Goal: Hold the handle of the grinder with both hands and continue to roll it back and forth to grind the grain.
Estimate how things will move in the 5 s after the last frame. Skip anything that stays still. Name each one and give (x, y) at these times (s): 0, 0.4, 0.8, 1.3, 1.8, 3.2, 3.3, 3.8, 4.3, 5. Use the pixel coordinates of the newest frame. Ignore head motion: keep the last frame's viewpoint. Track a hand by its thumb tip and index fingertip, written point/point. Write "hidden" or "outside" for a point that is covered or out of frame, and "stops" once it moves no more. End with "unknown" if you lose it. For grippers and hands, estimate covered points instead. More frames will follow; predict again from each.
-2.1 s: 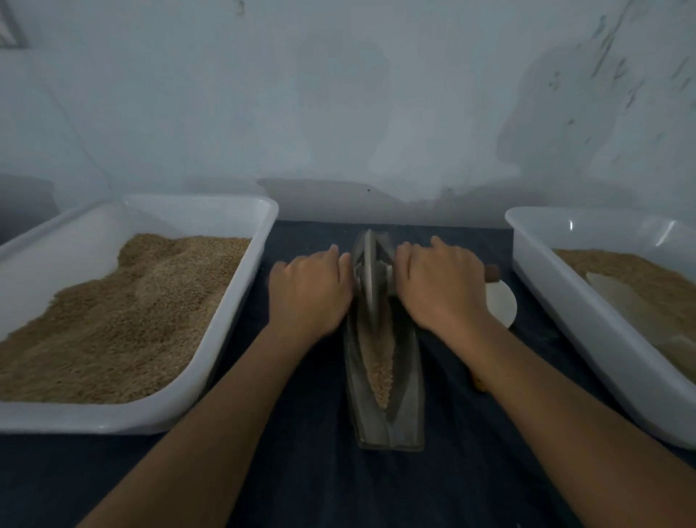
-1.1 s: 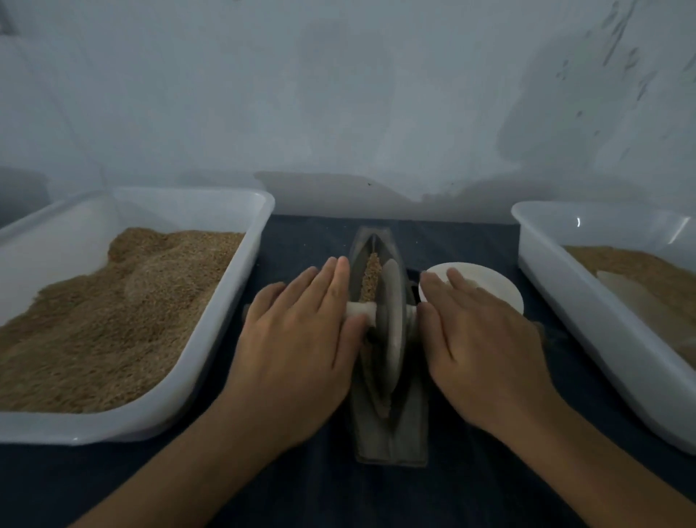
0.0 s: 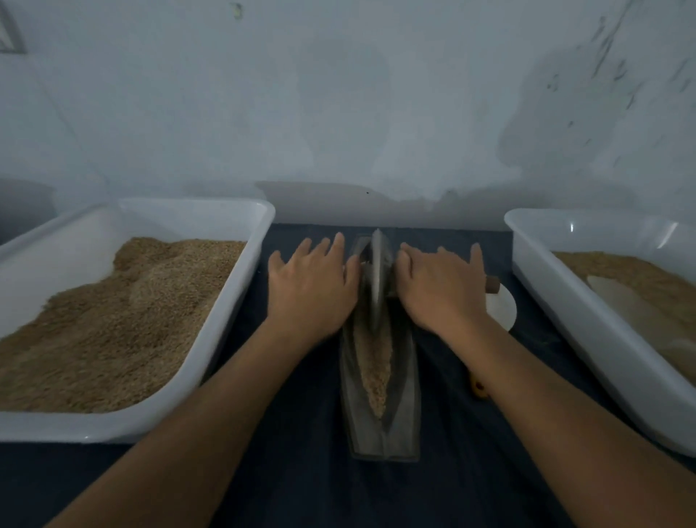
metal grinding wheel with taped wooden handles: (377, 279) (383, 303) (372, 292) (379, 260) (375, 313) (384, 318) (375, 288) (388, 323) (380, 286) (371, 273)
left hand: (352, 256)/(339, 234) (354, 284)/(340, 258) (340, 272)/(332, 271) (348, 232)/(332, 231) (354, 297)/(331, 258) (353, 291)/(333, 273) (346, 262)/(336, 266) (353, 295)/(338, 262) (355, 252)/(344, 257) (342, 242)/(332, 227)
right hand: (410, 253)/(404, 257) (414, 280)/(403, 291) (408, 265)/(406, 282) (420, 245)/(416, 262) (406, 284)/(404, 288) (412, 290)/(409, 284) (403, 261)/(401, 256) (424, 303)/(417, 277) (410, 257)/(412, 252) (405, 247)/(412, 266)

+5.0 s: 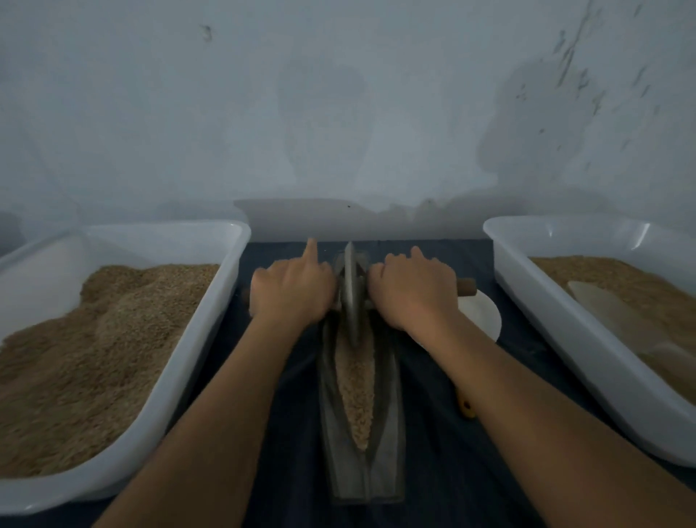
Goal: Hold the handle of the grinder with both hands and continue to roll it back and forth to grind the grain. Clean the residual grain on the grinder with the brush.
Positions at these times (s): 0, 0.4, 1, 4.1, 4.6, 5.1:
metal grinding wheel with taped wooden handles: (351, 291) (351, 332) (349, 351) hidden (283, 263) (296, 261)
orange-handled brush: (463, 402) hidden hidden (363, 283) (356, 269) (350, 281)
left hand: (319, 261)/(310, 245) (319, 304)/(316, 286) (315, 327)/(323, 314) unknown
right hand: (384, 263)/(393, 281) (378, 299)/(382, 285) (385, 324)/(391, 298) (375, 260)/(374, 272) (371, 239)/(374, 254) (382, 235)/(387, 263)

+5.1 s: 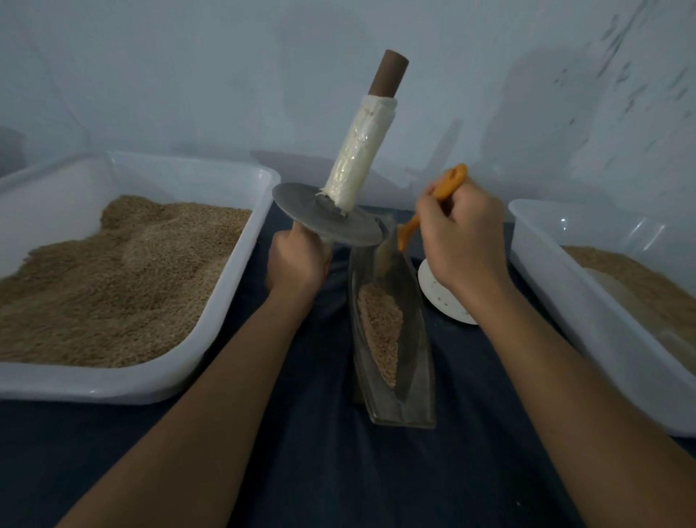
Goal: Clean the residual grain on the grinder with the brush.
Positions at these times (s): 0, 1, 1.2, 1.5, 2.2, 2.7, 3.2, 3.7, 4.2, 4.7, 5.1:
metal grinding wheel with taped wooden handles: (329, 212) (333, 214) (336, 214) (336, 213) (339, 215) (344, 218) (334, 212) (326, 209) (332, 213) (335, 218) (337, 218)
orange-handled brush: (412, 225) (422, 288) (420, 265) (423, 290) (421, 270) (414, 271) (423, 282) (426, 284) (433, 272) (422, 260) (419, 255)
left hand: (311, 222)/(324, 242) (312, 229)/(323, 241) (312, 229)/(324, 243) (315, 230)/(321, 250) (317, 233)/(327, 252) (321, 229)/(327, 252) (311, 231)/(323, 246) (304, 229)/(321, 245) (315, 229)/(328, 248) (317, 239)/(327, 255) (315, 236)/(326, 255)
right hand: (429, 193)/(431, 221) (433, 240)/(438, 268) (438, 225)/(439, 251) (431, 243)/(440, 272) (436, 228)/(440, 265) (427, 229)/(438, 272) (437, 237)/(434, 271) (435, 234)/(441, 277) (450, 222)/(455, 265) (436, 223)/(433, 256) (435, 222)/(431, 252)

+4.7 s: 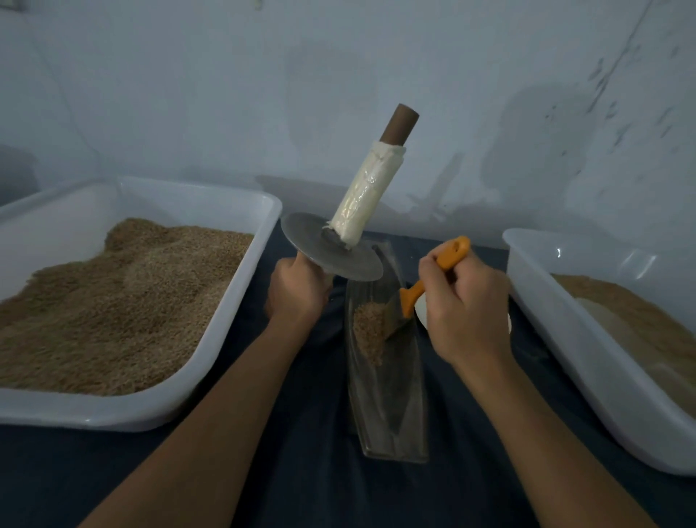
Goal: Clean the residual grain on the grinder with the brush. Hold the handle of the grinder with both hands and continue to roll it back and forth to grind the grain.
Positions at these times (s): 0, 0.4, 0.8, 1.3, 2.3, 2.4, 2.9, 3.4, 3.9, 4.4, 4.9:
metal grinding wheel with taped wooden handles: (334, 245) (335, 245) (337, 245) (334, 243) (360, 276) (367, 281) (378, 280) (385, 317) (377, 278) (394, 328) (378, 272)
orange-handled brush: (416, 291) (414, 285) (408, 285) (410, 287) (460, 355) stops
left hand: (316, 264)/(325, 281) (314, 262)/(324, 281) (314, 260)/(324, 280) (313, 262)/(324, 279) (319, 249)/(317, 293) (327, 251)/(320, 296) (344, 251)/(332, 271) (364, 292)/(345, 302) (351, 248)/(330, 271) (353, 295)/(335, 322) (357, 245)/(335, 263)
right hand: (430, 255)/(428, 286) (429, 253)/(425, 282) (420, 267)/(414, 282) (423, 265)/(417, 277) (483, 377)/(444, 358) (494, 349)/(461, 341) (409, 248)/(429, 280) (435, 290)/(452, 337) (412, 267)/(416, 280) (446, 303)/(451, 345) (408, 266)/(414, 282)

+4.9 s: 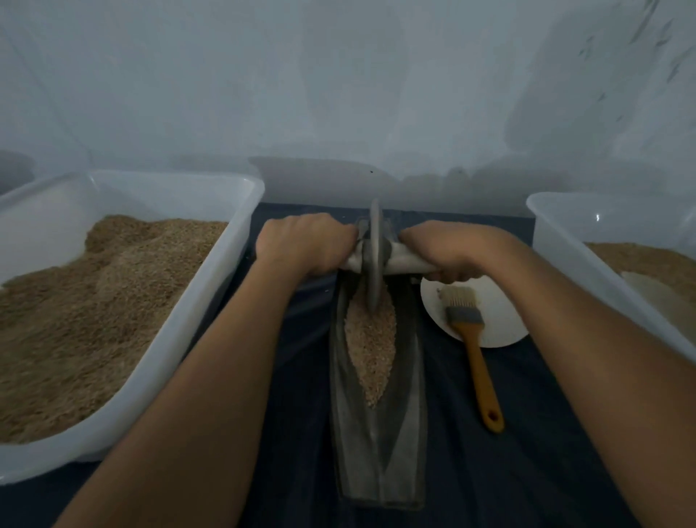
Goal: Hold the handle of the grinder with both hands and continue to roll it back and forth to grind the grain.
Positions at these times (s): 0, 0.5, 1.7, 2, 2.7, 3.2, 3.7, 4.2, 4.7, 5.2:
metal grinding wheel with taped wooden handles: (376, 256) (381, 320) (378, 274) (375, 265) (381, 262) (385, 332) (385, 258) (376, 284) (382, 337) (379, 281)
left hand: (349, 227)/(326, 249) (329, 273)/(312, 315) (337, 241)/(318, 263) (335, 236)/(319, 259) (341, 223)/(320, 252) (336, 299)/(319, 334) (345, 215)/(328, 245) (331, 252)/(320, 280) (333, 299)/(313, 340) (338, 250)/(321, 276)
right hand: (411, 246)/(419, 265) (445, 288)/(459, 339) (417, 238)/(436, 268) (411, 245)/(426, 262) (417, 245)/(430, 262) (447, 301)/(458, 348) (426, 236)/(435, 259) (419, 244)/(437, 288) (448, 304)/(459, 345) (427, 247)/(440, 283)

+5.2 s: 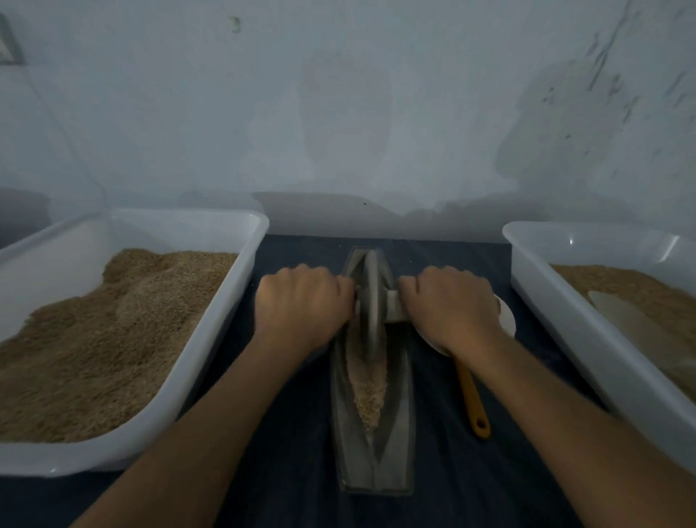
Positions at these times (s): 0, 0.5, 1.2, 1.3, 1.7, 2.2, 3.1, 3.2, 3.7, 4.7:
metal grinding wheel with taped wooden handles: (373, 304) (367, 285) (371, 284) (373, 289) (371, 328) (370, 340) (378, 342) (368, 320) stops
left hand: (336, 277)/(320, 300) (338, 259)/(323, 284) (345, 255)/(328, 280) (341, 263)/(322, 283) (334, 301)/(317, 328) (328, 330)/(315, 350) (330, 316)/(320, 341) (327, 291)/(320, 315) (332, 298)/(327, 320) (315, 333)/(317, 315)
right hand: (414, 272)/(427, 304) (402, 267)/(407, 279) (407, 279)/(407, 283) (404, 275)/(407, 288) (416, 290)/(434, 334) (422, 301)/(436, 348) (426, 316)/(437, 355) (412, 287)/(427, 325) (415, 300)/(430, 342) (419, 333)/(420, 322)

